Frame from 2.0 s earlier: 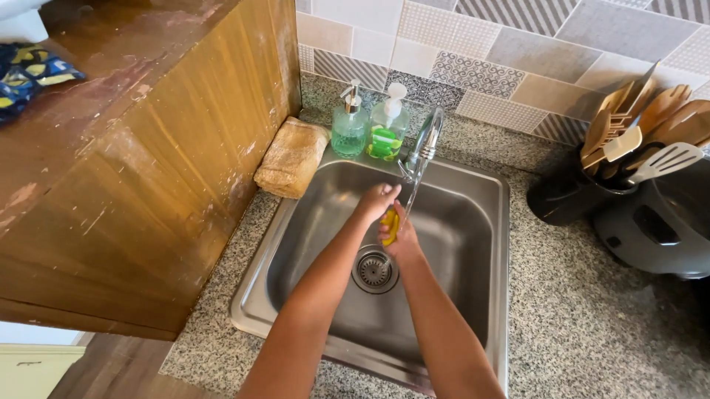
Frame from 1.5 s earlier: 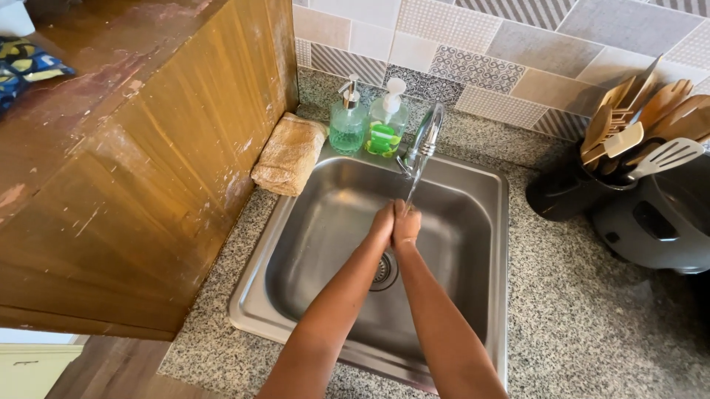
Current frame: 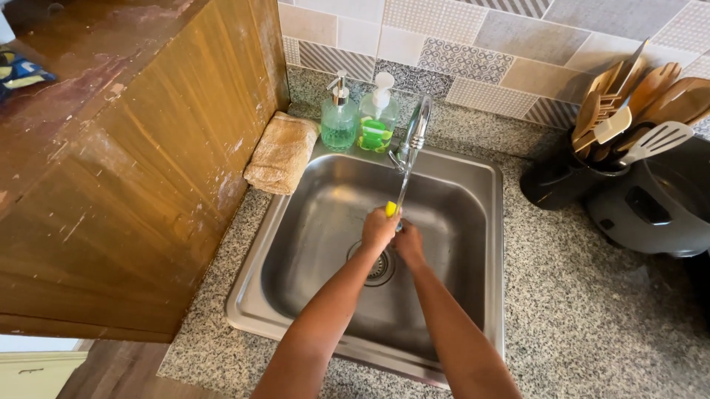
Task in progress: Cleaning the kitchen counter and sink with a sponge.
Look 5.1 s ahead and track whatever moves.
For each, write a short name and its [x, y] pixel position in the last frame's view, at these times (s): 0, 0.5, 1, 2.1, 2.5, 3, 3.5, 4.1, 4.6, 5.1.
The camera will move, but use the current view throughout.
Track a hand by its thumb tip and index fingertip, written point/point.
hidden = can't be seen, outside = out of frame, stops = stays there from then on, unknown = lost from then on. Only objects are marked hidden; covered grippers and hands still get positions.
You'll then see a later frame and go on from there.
yellow sponge with dark scouring side: [392, 214] [369, 213] [385, 220] [394, 226] [390, 224] [380, 246] [385, 241] [392, 233] [380, 235] [380, 232]
left hand: [401, 210]/[395, 218] [377, 215]/[365, 203] [392, 218]/[388, 222] [399, 222]/[393, 228] [374, 218]/[374, 221] [394, 161]/[390, 155] [401, 170]/[398, 152] [360, 208]/[359, 210] [375, 227]/[383, 236] [380, 229]/[391, 232]
right hand: [399, 228]/[394, 224] [387, 228]/[385, 229] [398, 201]/[397, 204] [385, 202]/[394, 202] [394, 195]/[385, 206] [390, 223]/[373, 230] [389, 226]/[378, 225] [399, 203]/[392, 215] [388, 203]/[384, 230] [388, 192]/[386, 220]

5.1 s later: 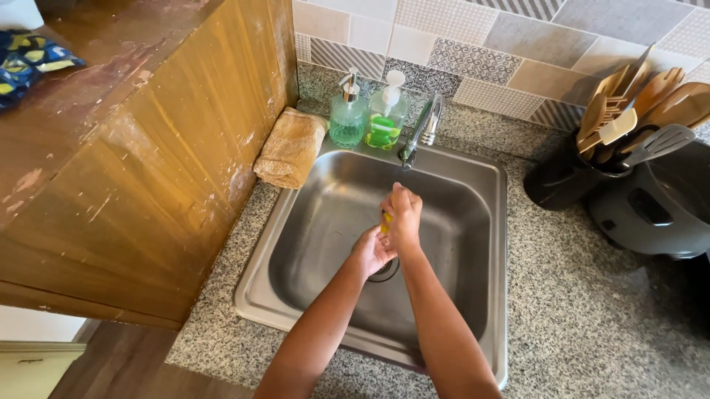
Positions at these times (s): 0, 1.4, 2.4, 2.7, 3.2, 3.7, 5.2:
yellow sponge with dark scouring side: [387, 219] [389, 207] [412, 219] [414, 222] [511, 269] outside [490, 339]
left hand: [384, 221]/[395, 225] [385, 215]/[392, 223] [390, 220]/[406, 229] [399, 226]/[411, 235] [400, 263]/[399, 260] [341, 232]/[345, 228] [235, 303]/[232, 284]
right hand: [396, 182]/[393, 208] [400, 170]/[397, 194] [428, 183]/[421, 207] [435, 184]/[426, 208] [542, 273]/[529, 248] outside [496, 346]/[502, 314]

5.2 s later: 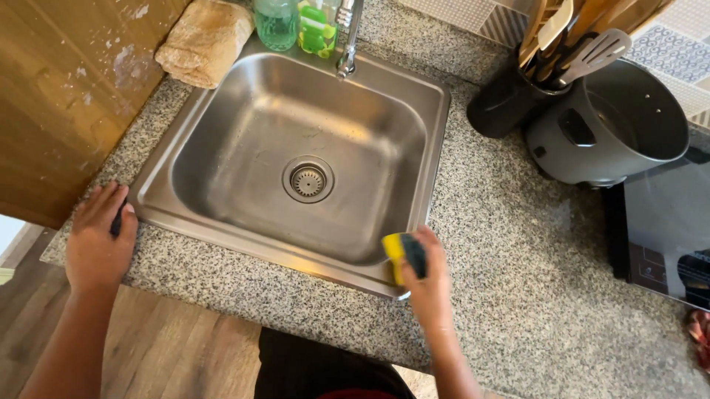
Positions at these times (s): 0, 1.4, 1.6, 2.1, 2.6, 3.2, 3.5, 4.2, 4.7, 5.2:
yellow sponge with dark scouring side: [404, 257] [477, 146] [521, 151] [437, 131] [415, 73] [353, 103] [361, 135] [333, 125] [319, 119] [287, 110]
left hand: [126, 208]/[124, 189] [120, 205]/[122, 188] [120, 204]/[122, 187] [123, 205]/[121, 185] [120, 208]/[120, 188] [122, 210]/[120, 191] [121, 208]/[117, 185] [124, 214]/[108, 185] [125, 216]/[110, 187] [132, 217]/[119, 190]
right hand: [408, 264]/[418, 233] [491, 160]/[493, 149] [522, 161]/[527, 155] [448, 141]/[450, 133] [411, 84]/[426, 71] [353, 121]/[356, 101] [349, 143]/[368, 134] [328, 120]/[349, 126] [304, 116]/[327, 116] [277, 112]/[294, 108]

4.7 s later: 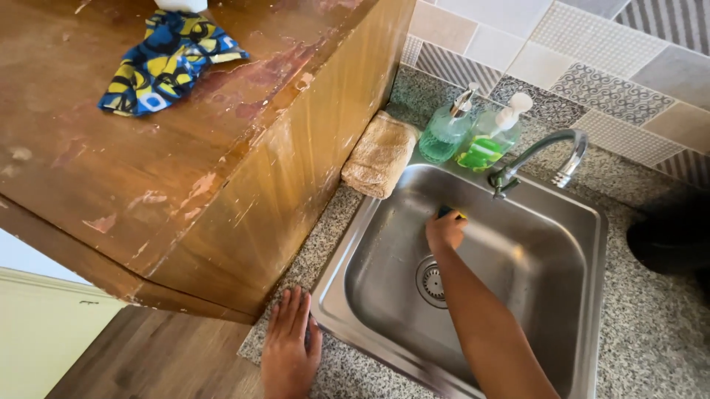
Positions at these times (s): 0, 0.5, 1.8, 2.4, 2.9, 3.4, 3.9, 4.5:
yellow sponge with dark scouring side: [450, 215] [422, 205] [389, 323] [497, 374] [497, 263] [493, 371] [459, 350] [422, 328]
right hand: [436, 212]/[457, 212] [414, 207]/[426, 202] [390, 327]/[376, 309] [496, 368]/[483, 360] [496, 277]/[499, 257] [490, 363]/[468, 348] [502, 319]/[504, 316] [423, 308]/[422, 306]

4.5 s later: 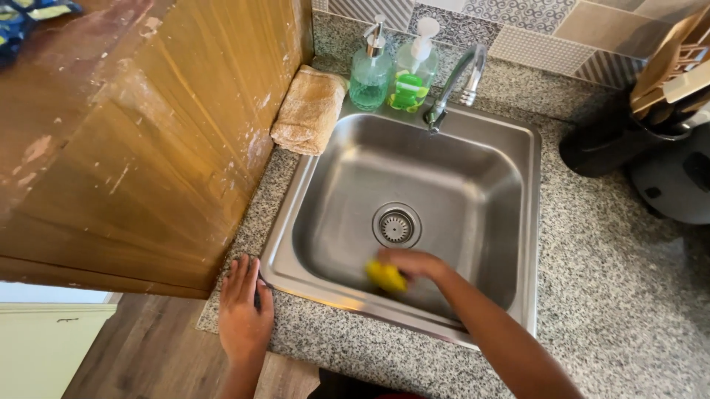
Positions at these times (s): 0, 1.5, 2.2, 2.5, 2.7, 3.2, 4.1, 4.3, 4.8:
yellow sponge with dark scouring side: [387, 275] [436, 181] [447, 194] [445, 192] [443, 192] [444, 196] [399, 184] [427, 186] [346, 192]
right hand: [384, 256]/[386, 255] [461, 176]/[435, 158] [436, 173]/[442, 194] [434, 174]/[441, 197] [432, 173]/[438, 196] [437, 174]/[437, 191] [406, 186]/[410, 170] [429, 184]/[445, 171] [357, 202]/[354, 180]

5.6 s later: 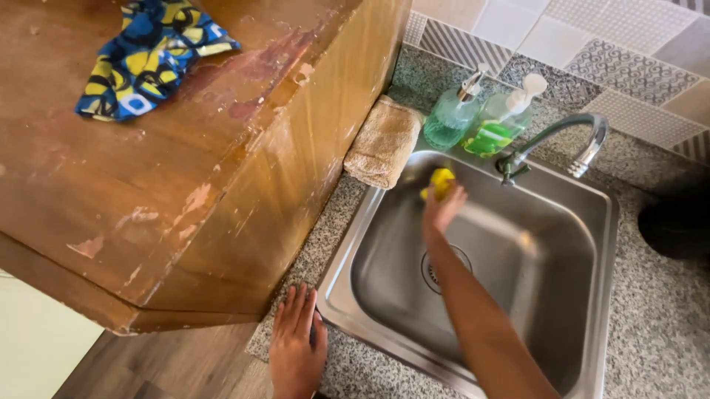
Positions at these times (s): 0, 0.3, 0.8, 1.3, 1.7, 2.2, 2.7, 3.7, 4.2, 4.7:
yellow sponge with dark scouring side: [439, 184] [381, 246] [392, 203] [351, 207] [340, 227] [311, 277] [355, 297] [374, 328] outside [587, 315]
left hand: [317, 317]/[312, 291] [318, 316]/[313, 290] [317, 319]/[314, 293] [309, 319]/[310, 298] [256, 353]/[252, 329] [243, 346]/[227, 319] [246, 340]/[231, 315] [246, 336]/[235, 313] [238, 338]/[221, 325] [277, 347]/[233, 357]
right hand: [430, 185]/[443, 182] [381, 251]/[380, 241] [389, 205]/[404, 194] [340, 226]/[341, 205] [340, 243]/[332, 226] [305, 307]/[294, 288] [357, 314]/[346, 298] [376, 345]/[361, 323] outside [587, 336]/[571, 316]

